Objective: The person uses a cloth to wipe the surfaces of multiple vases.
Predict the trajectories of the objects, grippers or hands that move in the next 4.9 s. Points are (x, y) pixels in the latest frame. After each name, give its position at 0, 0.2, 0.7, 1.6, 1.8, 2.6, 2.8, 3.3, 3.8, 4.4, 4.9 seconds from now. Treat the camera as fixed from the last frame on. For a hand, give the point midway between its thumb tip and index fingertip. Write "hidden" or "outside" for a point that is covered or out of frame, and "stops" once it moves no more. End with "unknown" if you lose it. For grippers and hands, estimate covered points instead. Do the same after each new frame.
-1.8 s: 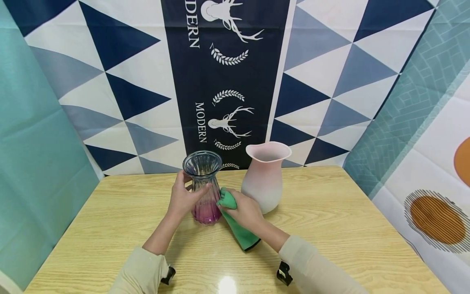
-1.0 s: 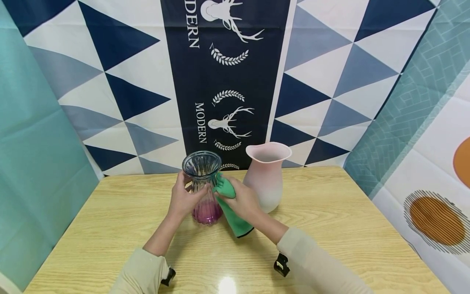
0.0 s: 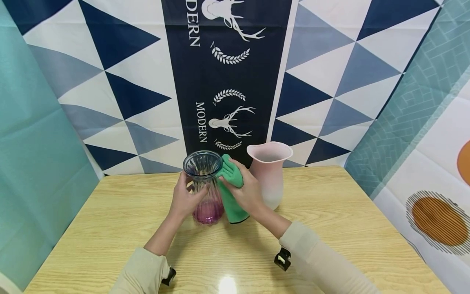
green cleaning cloth: (231, 191) (231, 191) (229, 199) (231, 212) (232, 214) (231, 213) (230, 211) (233, 218) (237, 229) (237, 227) (232, 214)
right hand: (232, 170) (233, 169) (229, 175) (227, 187) (228, 190) (226, 186) (226, 185) (226, 191) (227, 202) (228, 199) (227, 186)

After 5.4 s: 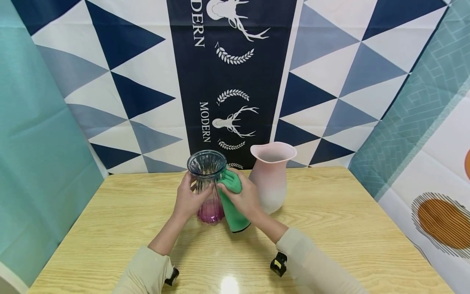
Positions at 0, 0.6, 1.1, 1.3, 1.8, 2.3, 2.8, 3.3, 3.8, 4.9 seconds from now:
green cleaning cloth: (233, 203) (231, 199) (232, 205) (233, 208) (235, 216) (240, 227) (241, 228) (238, 214) (233, 204) (233, 206)
right hand: (231, 177) (229, 172) (229, 178) (229, 182) (230, 190) (231, 200) (232, 200) (231, 186) (231, 176) (228, 178)

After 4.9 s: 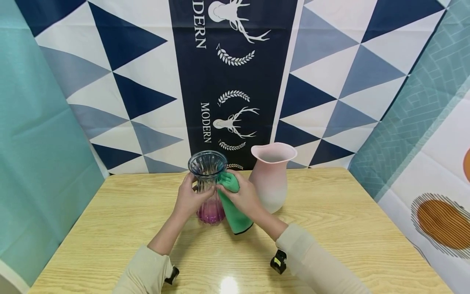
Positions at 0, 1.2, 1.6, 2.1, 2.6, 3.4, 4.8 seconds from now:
green cleaning cloth: (234, 206) (241, 226) (239, 220) (236, 205) (234, 201) (235, 206) (242, 229)
right hand: (229, 178) (232, 199) (230, 193) (231, 178) (231, 174) (231, 179) (233, 203)

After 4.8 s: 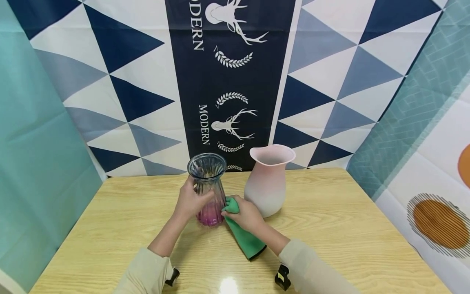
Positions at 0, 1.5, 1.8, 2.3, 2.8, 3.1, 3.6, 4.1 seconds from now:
green cleaning cloth: (241, 231) (235, 209) (234, 196) (233, 199) (233, 205) (233, 209) (236, 218) (241, 228)
right hand: (232, 205) (230, 182) (234, 171) (232, 172) (229, 180) (229, 183) (231, 192) (233, 202)

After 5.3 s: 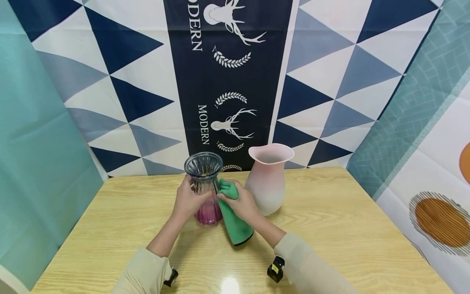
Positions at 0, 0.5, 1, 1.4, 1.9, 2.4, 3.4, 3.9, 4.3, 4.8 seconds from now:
green cleaning cloth: (234, 215) (229, 196) (228, 196) (228, 202) (232, 210) (235, 217) (239, 231) (239, 228) (235, 219) (232, 207)
right hand: (228, 187) (231, 170) (230, 171) (226, 176) (227, 186) (228, 192) (231, 208) (230, 203) (228, 193) (227, 181)

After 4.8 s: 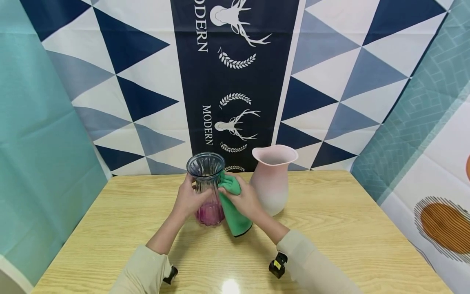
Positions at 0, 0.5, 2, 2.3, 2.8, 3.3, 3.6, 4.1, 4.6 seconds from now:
green cleaning cloth: (234, 207) (233, 195) (233, 210) (236, 216) (243, 230) (241, 225) (236, 215) (233, 194) (235, 188)
right hand: (230, 181) (236, 170) (230, 185) (230, 190) (233, 208) (231, 199) (231, 187) (233, 168) (237, 163)

